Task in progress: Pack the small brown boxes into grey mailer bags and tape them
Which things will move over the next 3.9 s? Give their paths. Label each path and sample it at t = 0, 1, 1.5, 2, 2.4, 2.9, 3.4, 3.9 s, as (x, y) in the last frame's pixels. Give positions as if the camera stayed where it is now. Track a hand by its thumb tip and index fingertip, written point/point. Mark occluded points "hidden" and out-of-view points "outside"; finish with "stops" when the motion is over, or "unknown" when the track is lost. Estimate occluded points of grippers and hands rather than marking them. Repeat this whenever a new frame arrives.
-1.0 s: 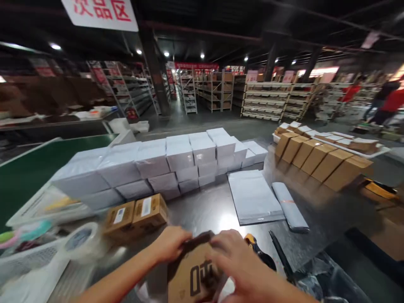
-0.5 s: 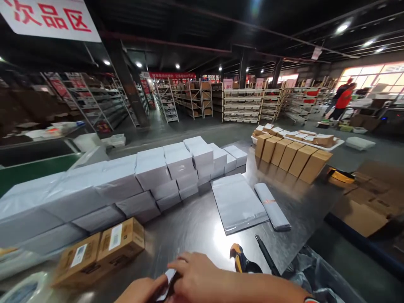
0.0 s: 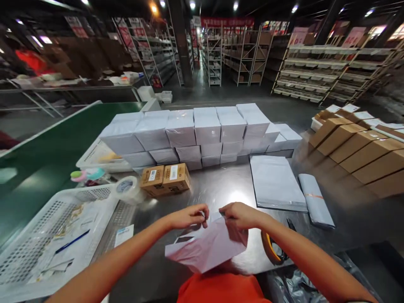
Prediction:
grey mailer bag: (208, 244) (212, 240) (212, 242) (214, 240) (216, 240) (215, 242) (209, 238) (204, 244)
left hand: (210, 223)/(209, 225) (184, 229)/(187, 232) (181, 230)/(183, 235) (180, 227)/(174, 239) (179, 227)/(176, 239) (177, 233)/(177, 242) (176, 234)/(177, 238) (176, 234)/(175, 236)
right hand: (228, 222)/(230, 227) (237, 244)/(236, 227) (237, 222)/(246, 226) (245, 213)/(251, 221) (254, 224)/(253, 225) (250, 218)/(255, 222) (209, 201)/(209, 201) (169, 238)/(176, 230)

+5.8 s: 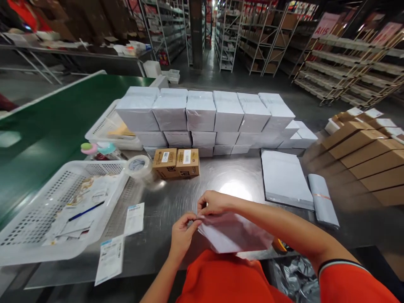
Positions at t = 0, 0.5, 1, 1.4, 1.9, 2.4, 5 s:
grey mailer bag: (232, 232) (236, 230) (228, 230) (235, 230) (236, 229) (235, 230) (233, 205)
yellow tape dispenser: (281, 246) (281, 246) (281, 246) (281, 246) (281, 246) (281, 246) (289, 240)
left hand: (199, 219)/(196, 222) (197, 221)/(193, 223) (194, 224)/(185, 224) (192, 227)/(185, 227) (194, 226)/(187, 228) (198, 218)/(192, 224) (231, 186)/(225, 184)

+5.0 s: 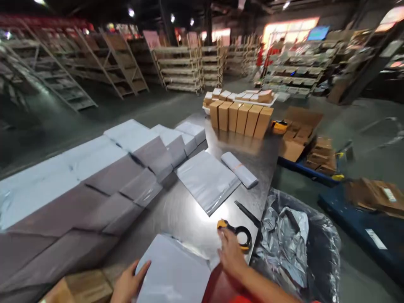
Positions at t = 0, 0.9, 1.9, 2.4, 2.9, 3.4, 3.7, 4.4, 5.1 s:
grey mailer bag: (174, 274) (182, 280) (180, 286) (164, 279) (168, 277) (181, 283) (177, 291) outside outside
yellow tape dispenser: (236, 236) (182, 206) (205, 229) (208, 229) (218, 226) outside (218, 283) (198, 255) outside
left hand: (151, 262)/(146, 263) (156, 234)/(156, 242) (171, 241)/(167, 241) (208, 285)/(206, 280) (206, 261)/(200, 262) (196, 234)/(192, 234) unknown
right hand: (220, 253)/(215, 234) (188, 219)/(186, 215) (202, 237)/(195, 235) (201, 236)/(194, 233) (213, 236)/(204, 231) outside (213, 291)/(209, 272) (193, 250)/(184, 249) outside

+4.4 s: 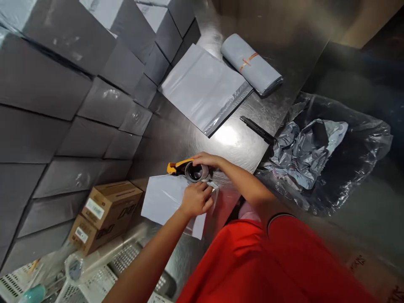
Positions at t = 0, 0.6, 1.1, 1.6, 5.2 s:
grey mailer bag: (175, 202) (193, 198) (191, 205) (157, 222) (155, 239)
yellow tape dispenser: (189, 169) (251, 237) (230, 239) (217, 178) (229, 238)
left hand: (211, 195)/(208, 195) (196, 162)/(195, 163) (187, 162)/(189, 162) (112, 233)/(124, 220) (171, 253)/(164, 213)
right hand: (196, 164)/(188, 163) (256, 243)/(247, 223) (238, 240)/(222, 225) (222, 179)/(219, 165) (236, 239)/(226, 220)

